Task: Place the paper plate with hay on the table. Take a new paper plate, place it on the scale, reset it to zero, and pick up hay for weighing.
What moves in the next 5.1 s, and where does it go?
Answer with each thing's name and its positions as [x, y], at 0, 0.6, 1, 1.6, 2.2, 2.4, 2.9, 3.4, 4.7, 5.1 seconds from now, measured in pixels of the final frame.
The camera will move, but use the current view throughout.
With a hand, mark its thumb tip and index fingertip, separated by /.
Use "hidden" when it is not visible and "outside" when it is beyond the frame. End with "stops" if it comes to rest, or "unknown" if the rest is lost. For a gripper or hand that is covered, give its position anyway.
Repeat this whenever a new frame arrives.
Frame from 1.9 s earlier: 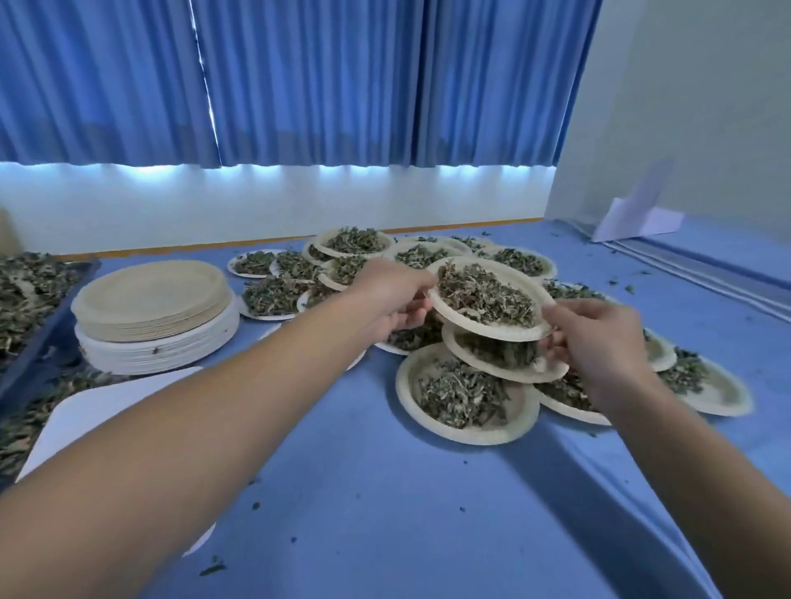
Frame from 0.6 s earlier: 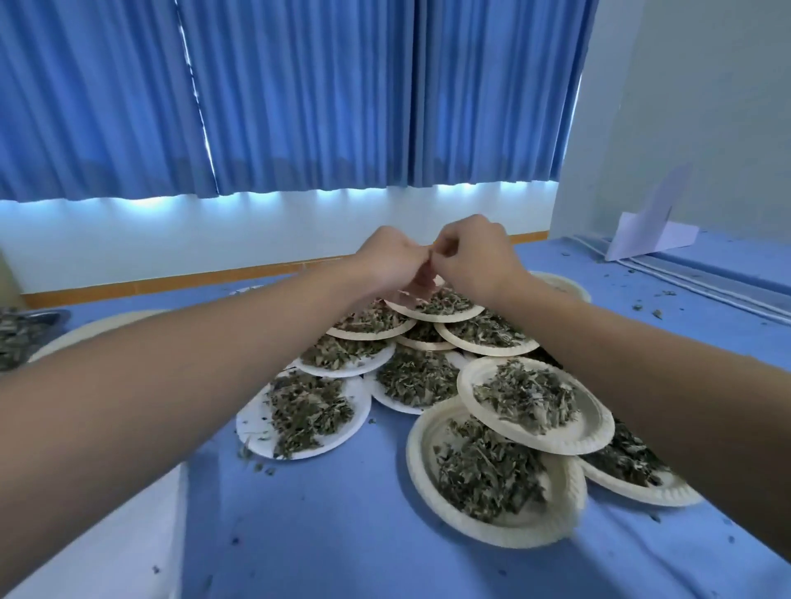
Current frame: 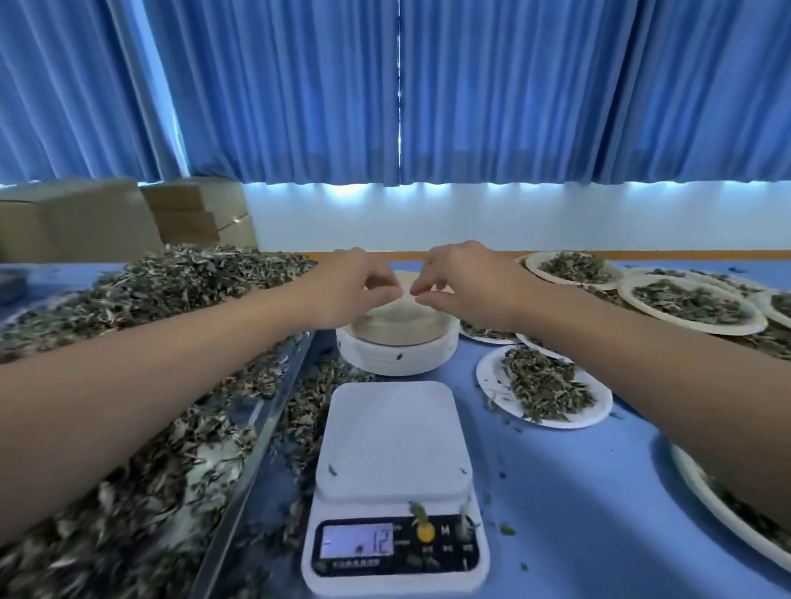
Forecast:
beige paper plate: [400, 303] [392, 304] [393, 290] [384, 434] stops
handful of dried hay: hidden hidden hidden hidden hidden hidden hidden [253, 367] [397, 408] [399, 422]
left hand: [398, 291]/[399, 300] [384, 321]/[393, 322] [382, 301]/[390, 300] [343, 441]/[354, 436] [289, 343]/[273, 308] [301, 327]/[294, 285] [297, 339]/[296, 321] [253, 384]/[266, 359] [406, 418]/[418, 385] [277, 369]/[277, 358]
right hand: [416, 292]/[408, 297] [407, 318]/[413, 327] [409, 292]/[411, 295] [437, 449]/[426, 425] [485, 407]/[515, 444] [488, 426]/[510, 446] [487, 429]/[511, 447] [484, 430]/[510, 451] stops

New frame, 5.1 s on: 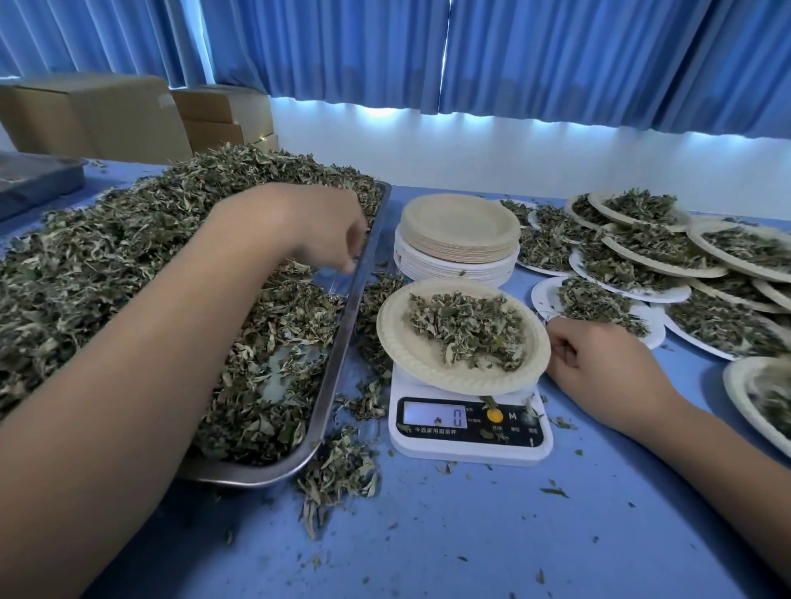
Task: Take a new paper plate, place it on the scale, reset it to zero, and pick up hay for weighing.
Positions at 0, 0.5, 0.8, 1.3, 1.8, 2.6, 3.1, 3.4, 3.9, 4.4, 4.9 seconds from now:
pinch of dried hay: hidden hidden hidden [311, 309] [400, 244] [448, 292] hidden hidden hidden hidden hidden
left hand: [358, 267]/[354, 259] [311, 345]/[321, 316] [318, 342]/[327, 308] [315, 310]/[316, 301] [404, 231]/[409, 218] [321, 345]/[317, 328] [319, 364]/[323, 335] [308, 354]/[311, 337] [309, 332]/[313, 322] [303, 285]/[314, 290] [423, 280]/[410, 284]
right hand: [547, 350]/[572, 365] [542, 351]/[571, 366] [542, 351]/[571, 366] [545, 352]/[573, 365] [543, 351]/[572, 366] [544, 353]/[570, 367] [543, 351]/[571, 366] [543, 352]/[571, 366] [544, 352]/[572, 367] [545, 353]/[573, 368] [561, 303]/[553, 332]

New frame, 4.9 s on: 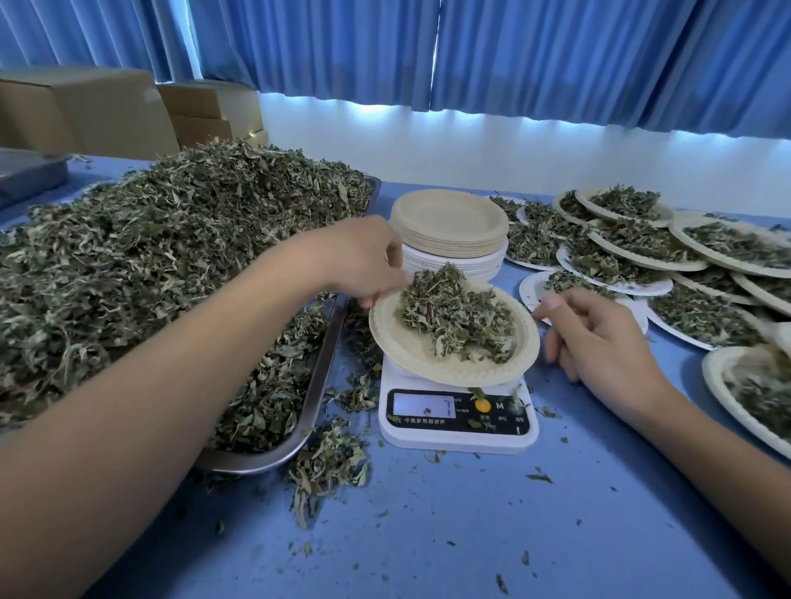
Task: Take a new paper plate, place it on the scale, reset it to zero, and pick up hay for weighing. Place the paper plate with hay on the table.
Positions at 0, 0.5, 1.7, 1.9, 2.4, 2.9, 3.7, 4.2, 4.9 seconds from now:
beige paper plate: [454, 332] [476, 337] outside outside [784, 193] [759, 231] [759, 218] stops
handful of dried hay: [457, 322] [482, 326] outside outside [785, 187] [759, 226] hidden hidden hidden
left hand: [413, 274]/[399, 279] [433, 280]/[421, 282] outside outside/[787, 192] [715, 183]/[716, 181] [712, 208]/[700, 204] [491, 165]/[494, 179] [424, 228]/[427, 232] [431, 231]/[440, 236]
right hand: [547, 296]/[540, 324] [529, 337]/[530, 308] outside outside outside outside [519, 166]/[528, 181] [442, 226]/[457, 240] [448, 227]/[465, 241]

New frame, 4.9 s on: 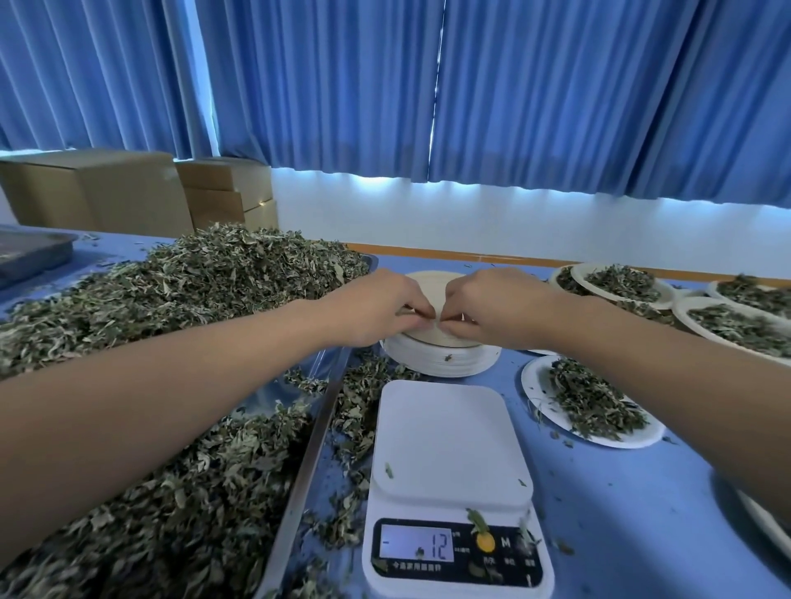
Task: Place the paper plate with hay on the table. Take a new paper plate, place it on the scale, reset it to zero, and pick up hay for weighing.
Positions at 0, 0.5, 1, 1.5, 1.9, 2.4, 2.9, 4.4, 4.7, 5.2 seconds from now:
beige paper plate: [436, 304] [446, 282] [453, 287] [445, 419] stops
handful of dried hay: hidden hidden hidden hidden hidden [282, 451] [347, 373] [442, 413] stops
pinch of dried hay: hidden hidden hidden hidden hidden hidden hidden [257, 506] [270, 454] [384, 361]
left hand: [426, 320]/[435, 324] [441, 284]/[449, 290] [445, 291]/[449, 296] [427, 482]/[436, 460] [299, 414]/[283, 398] [290, 414]/[276, 433] [364, 301]/[341, 344] [245, 523]/[256, 515] [265, 468]/[250, 457] [376, 375]/[377, 359]
right hand: [443, 317]/[462, 330] [446, 288]/[454, 288] [463, 286]/[466, 292] [508, 422]/[501, 418] [553, 425]/[585, 477] [545, 434]/[584, 483] [543, 437]/[583, 484] [543, 442]/[584, 486] [541, 441]/[580, 488] [541, 442]/[578, 489]

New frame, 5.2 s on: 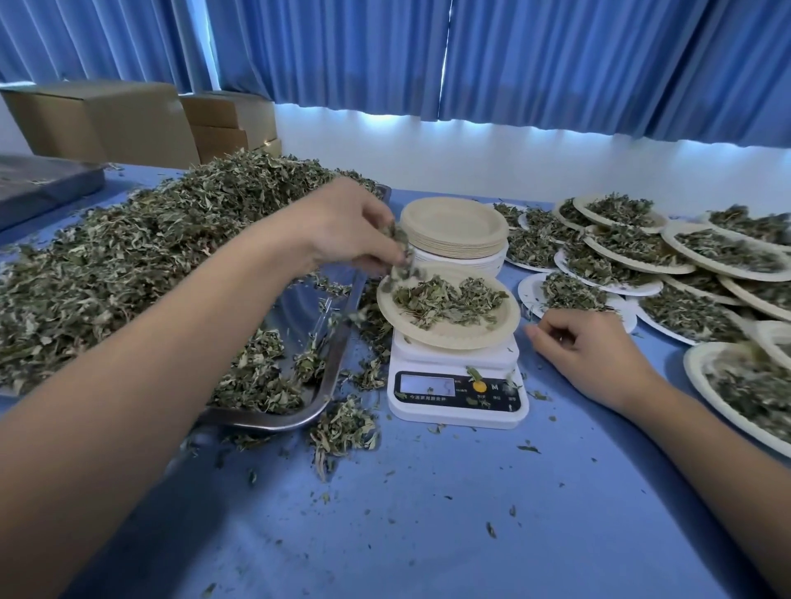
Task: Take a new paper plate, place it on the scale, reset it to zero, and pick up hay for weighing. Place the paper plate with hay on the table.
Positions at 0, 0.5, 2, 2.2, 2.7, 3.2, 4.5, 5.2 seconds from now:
beige paper plate: [449, 305] [449, 305] [449, 305] [449, 305] [449, 305] [449, 305] [470, 306] [667, 219]
handful of dried hay: [450, 301] [450, 301] [450, 301] [450, 301] [450, 301] [450, 301] [475, 305] [697, 211]
pinch of dried hay: [400, 263] [422, 298] hidden hidden hidden hidden hidden hidden
pinch of dried hay: hidden hidden [296, 349] [319, 316] hidden hidden hidden hidden
left hand: [396, 265]/[397, 254] [338, 291]/[347, 287] [300, 338]/[303, 331] [325, 305]/[325, 300] [404, 243]/[383, 261] [330, 297]/[328, 275] [425, 284]/[418, 282] [629, 206]/[626, 209]
right hand: [528, 328]/[554, 357] [529, 327]/[552, 358] [528, 330]/[547, 357] [530, 330]/[548, 357] [529, 329]/[548, 357] [529, 329]/[549, 357] [529, 305]/[524, 312] [724, 241]/[722, 244]

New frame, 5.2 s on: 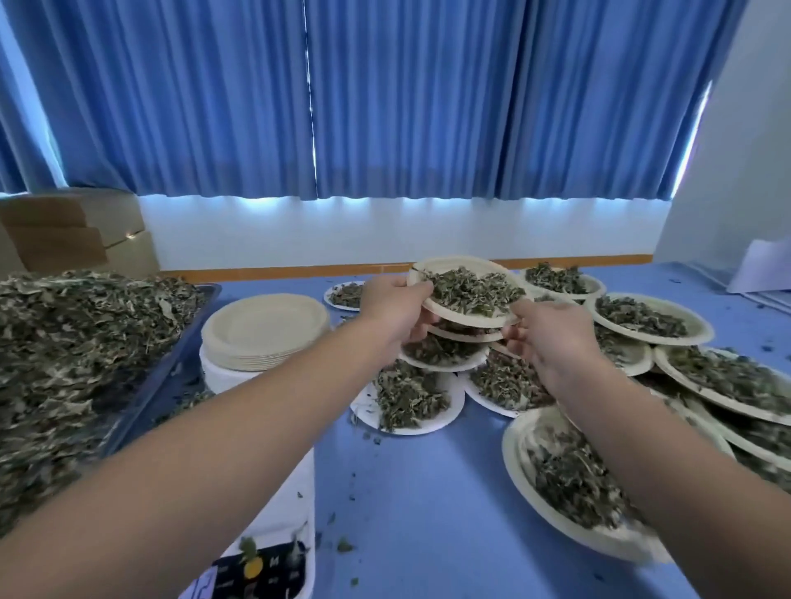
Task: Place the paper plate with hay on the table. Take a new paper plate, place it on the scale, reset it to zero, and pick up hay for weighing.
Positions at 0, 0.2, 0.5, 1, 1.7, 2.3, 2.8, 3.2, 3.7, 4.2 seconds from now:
beige paper plate: [471, 291] [508, 279] [518, 288] stops
beige paper plate: [265, 325] [265, 325] [265, 325] [265, 325] [270, 325] [271, 316] [253, 337] [250, 448] stops
handful of dried hay: [472, 291] [509, 279] [517, 287] [511, 290] hidden hidden hidden hidden hidden hidden
left hand: [427, 288]/[425, 291] [471, 283]/[466, 283] [467, 281]/[467, 278] [344, 304]/[358, 304] [246, 352]/[255, 348] [253, 338]/[260, 337] [223, 377]/[240, 369] [146, 461]/[171, 456] [78, 462]/[73, 459] [87, 356]/[79, 337]
right hand: [512, 311]/[510, 314] [549, 295]/[557, 290] [563, 294]/[573, 303] [359, 312]/[359, 317] [277, 344]/[277, 349] [272, 331]/[284, 331] [278, 369]/[270, 363] [314, 435]/[321, 439] [346, 446]/[378, 480] [345, 448]/[377, 481]

